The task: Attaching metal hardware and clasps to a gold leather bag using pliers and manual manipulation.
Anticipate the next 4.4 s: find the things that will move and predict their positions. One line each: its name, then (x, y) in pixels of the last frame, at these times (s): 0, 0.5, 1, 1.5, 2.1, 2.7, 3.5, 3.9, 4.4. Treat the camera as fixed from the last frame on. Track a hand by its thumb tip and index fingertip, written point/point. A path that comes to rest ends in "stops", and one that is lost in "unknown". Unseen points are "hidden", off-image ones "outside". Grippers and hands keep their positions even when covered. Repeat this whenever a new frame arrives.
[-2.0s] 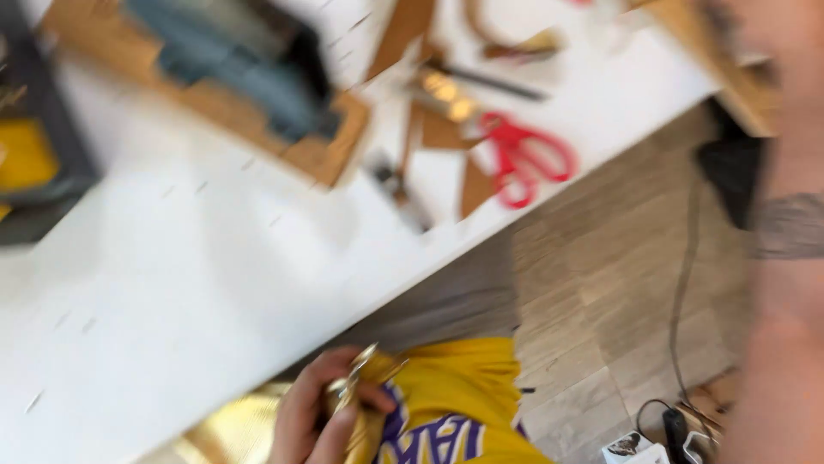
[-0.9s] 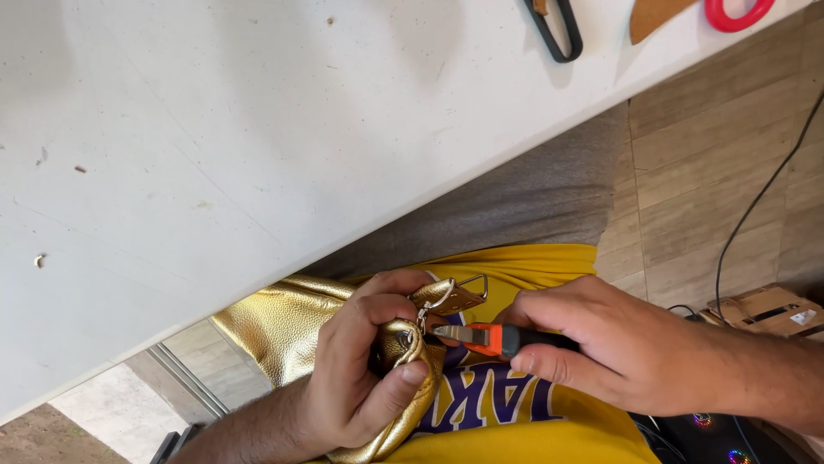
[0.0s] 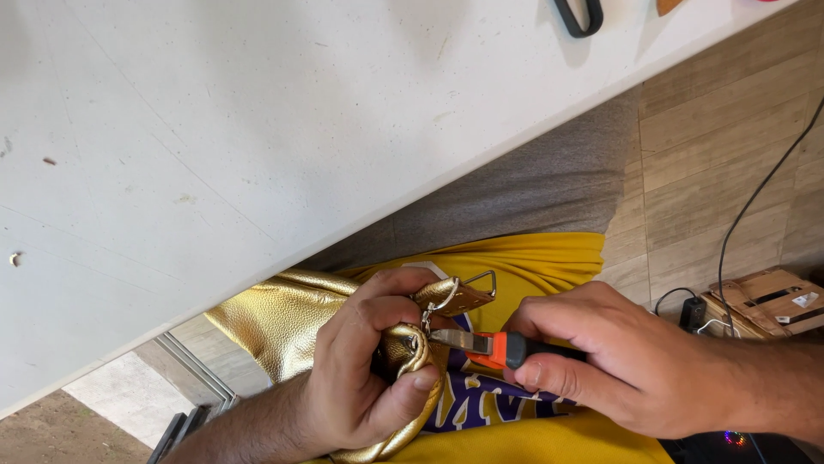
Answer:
gold leather bag: (290, 335) (292, 330) (294, 329) (312, 322) (302, 323) (303, 321) (307, 329) (303, 326) (306, 322)
orange and black cutting pliers: (496, 348) (497, 361) (499, 375) (525, 369) (519, 376) (520, 368) (526, 329) (517, 332) (514, 328)
gold leather tab with metal clasp: (457, 298) (469, 313) (479, 324) (490, 316) (491, 323) (493, 319) (468, 310) (459, 308) (462, 300)
left hand: (423, 377)/(419, 321) (437, 386)/(427, 329) (445, 393)/(434, 338) (467, 390)/(451, 336) (468, 383)/(453, 338) (466, 387)/(449, 337) (445, 393)/(431, 329) (436, 386)/(426, 323) (431, 371)/(422, 314)
right hand: (518, 371)/(544, 372) (527, 382)/(519, 391) (529, 393)/(511, 400) (547, 400)/(550, 378) (551, 398)/(540, 395) (549, 397)/(529, 369) (562, 338)/(586, 331) (555, 335)/(560, 314) (549, 331)/(565, 294)

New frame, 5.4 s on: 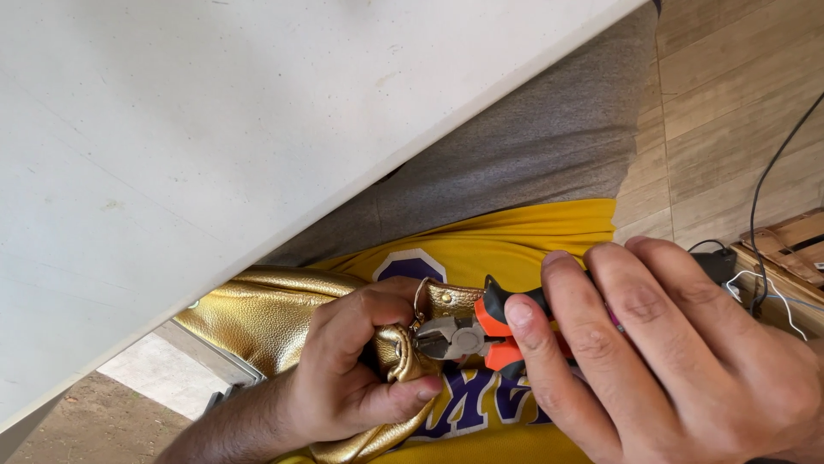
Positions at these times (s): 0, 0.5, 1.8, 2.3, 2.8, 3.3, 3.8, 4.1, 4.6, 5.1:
gold leather bag: (273, 329) (278, 327) (296, 311) (284, 329) (286, 322) (323, 295) (315, 299) (310, 305) (308, 305) (312, 311)
orange and black cutting pliers: (500, 333) (500, 325) (520, 333) (530, 344) (516, 363) (466, 380) (460, 388) (461, 390) stops
gold leather tab with metal clasp: (445, 299) (447, 291) (457, 288) (455, 289) (432, 307) (402, 305) (390, 332) (388, 334) (383, 335) (391, 340)
left hand: (432, 388)/(413, 320) (439, 381)/(410, 312) (438, 387)/(420, 303) (422, 384)/(447, 310) (415, 407)/(438, 363) (365, 408)/(370, 394) (353, 411)/(347, 417) (352, 411)/(346, 420) (351, 418)/(347, 428) (350, 439)/(342, 409)
right hand: (512, 328)/(528, 300) (519, 315)/(520, 293) (547, 366)/(537, 300) (545, 393)/(546, 306) (535, 368)/(533, 324) (480, 364)/(496, 344) (476, 388)/(476, 354) (476, 399)/(474, 350) (481, 427)/(472, 327) (481, 436)/(471, 333)

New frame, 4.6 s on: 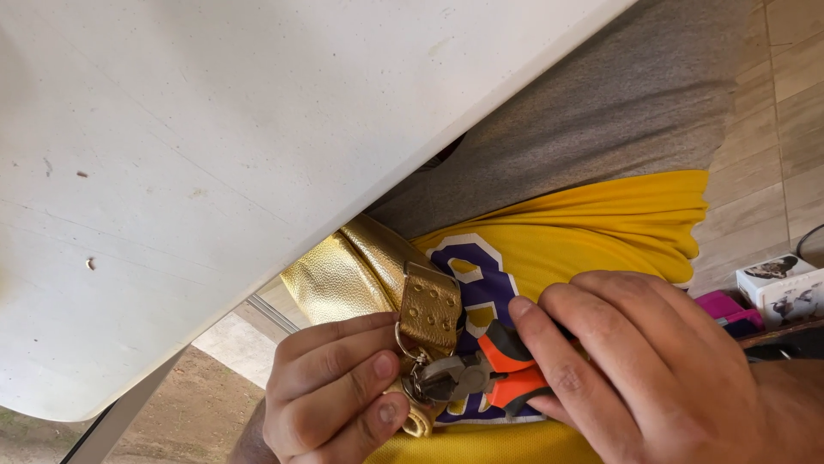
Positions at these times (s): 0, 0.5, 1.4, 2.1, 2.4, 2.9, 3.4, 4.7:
orange and black cutting pliers: (510, 371) (514, 376) (512, 377) (520, 387) (519, 389) (604, 328) (515, 365) (504, 368)
gold leather tab with metal clasp: (427, 314) (436, 320) (433, 321) (446, 328) (445, 332) (441, 331) stops
left hand: (397, 394)/(392, 402) (396, 414)/(389, 386) (410, 434)/(401, 393) (415, 438)/(407, 397) (412, 433)/(407, 393) (415, 432)/(409, 391) (412, 426)/(406, 391) (414, 425)/(411, 392)
right hand: (529, 410)/(520, 308) (531, 422)/(520, 315) (525, 422)/(511, 324) (548, 394)/(529, 332) (528, 340)/(548, 329) (575, 376)/(573, 333) (528, 341)/(551, 335) (522, 321)/(520, 290)

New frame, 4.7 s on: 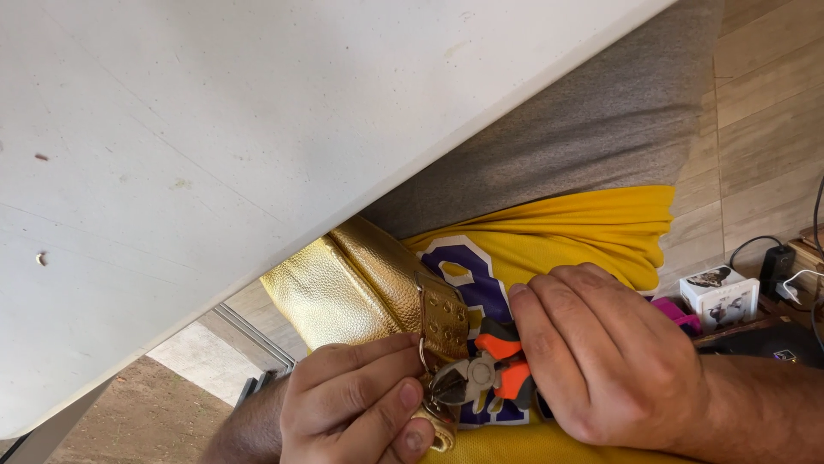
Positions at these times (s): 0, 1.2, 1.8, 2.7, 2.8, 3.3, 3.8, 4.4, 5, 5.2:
gold leather bag: (348, 294) (350, 291) (361, 292) (316, 405) (294, 432) (268, 381) (261, 345) (280, 336) (309, 325) (327, 320)
gold leather tab with metal clasp: (442, 322) (445, 315) (451, 320) (384, 364) (367, 379) (348, 399) (409, 399) (395, 413) (458, 390) (470, 394)
left hand: (418, 424)/(411, 390) (417, 413)/(404, 387) (419, 425)/(405, 391) (280, 393)/(283, 407) (277, 365)/(263, 420) (268, 399)/(253, 430) outside/(322, 447) (320, 401)/(343, 415) outside/(406, 449) outside
right hand: (525, 318)/(521, 288) (523, 351)/(501, 304) (527, 344)/(510, 302) unknown

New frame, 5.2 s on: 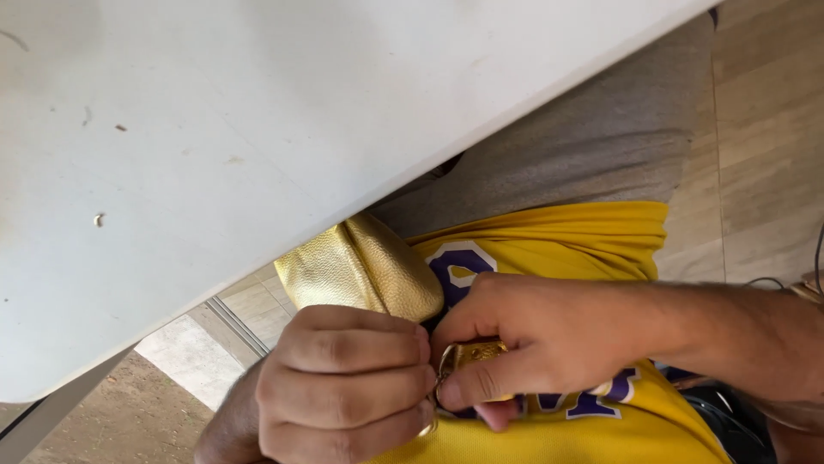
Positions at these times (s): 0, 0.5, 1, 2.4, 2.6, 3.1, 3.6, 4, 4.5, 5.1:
gold leather bag: (358, 277) (374, 283) (387, 291) (357, 255) (354, 244) (336, 251) (334, 264) (320, 274) (320, 271) (344, 260)
gold leather tab with metal clasp: (471, 361) (450, 385) (457, 382) hidden (481, 339) (513, 314) (533, 300) (523, 302) (505, 312) (509, 318)
left hand: (403, 417)/(428, 415) (388, 418)/(421, 410) (415, 391)/(424, 370) (415, 347)/(462, 384) (430, 344)/(459, 351) (475, 303)/(492, 299) (493, 278)/(507, 260) (463, 282)/(482, 279) (444, 304)/(477, 296) (444, 351)/(474, 286)
right hand: (438, 403)/(463, 405) (445, 385)/(473, 372) (458, 358)/(464, 339) (475, 358)/(465, 328) (474, 355)/(459, 318) (499, 321)/(490, 295) (530, 268)/(521, 268) (496, 275)/(511, 259) (500, 287)/(504, 280) (493, 310)/(502, 286)

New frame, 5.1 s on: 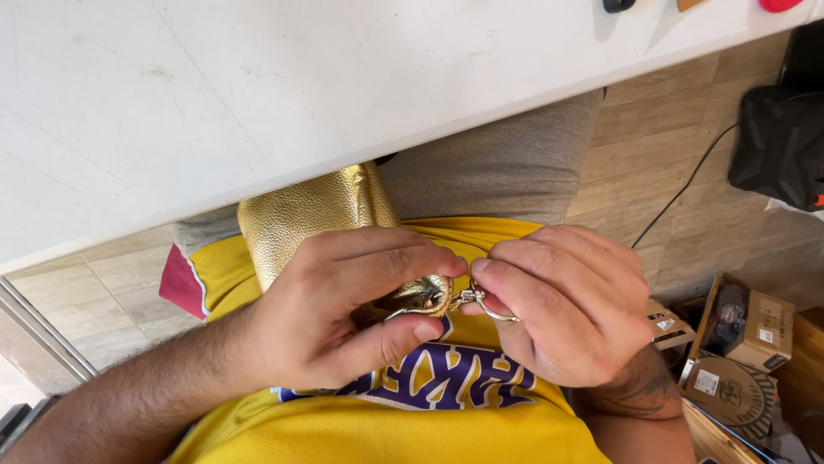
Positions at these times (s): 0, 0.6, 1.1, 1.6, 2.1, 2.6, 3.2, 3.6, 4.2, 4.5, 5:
gold leather bag: (319, 222) (287, 224) (303, 229) (296, 225) (289, 222) (274, 233) (201, 351) outside hidden hidden hidden
gold leather tab with metal clasp: (489, 303) (467, 297) (493, 277) (517, 258) (459, 271) (496, 243) (556, 200) (524, 217) (512, 182) (341, 140) (354, 174)
left hand: (433, 332)/(459, 269) (445, 331)/(444, 262) (416, 316)/(463, 224) (420, 317)/(469, 185) (432, 310)/(440, 222) (437, 278)/(423, 291) (184, 360)/(173, 361) outside (539, 196)/(574, 132) (332, 50)/(369, 92) (360, 90)/(409, 143)
right hand: (479, 293)/(480, 272) (459, 273)/(467, 264) (455, 307)/(470, 271) (452, 317)/(455, 271) (444, 267)/(460, 248) (478, 275)/(503, 297) (507, 192)/(508, 192) (522, 205)/(516, 176) (514, 185)/(483, 198) outside outside

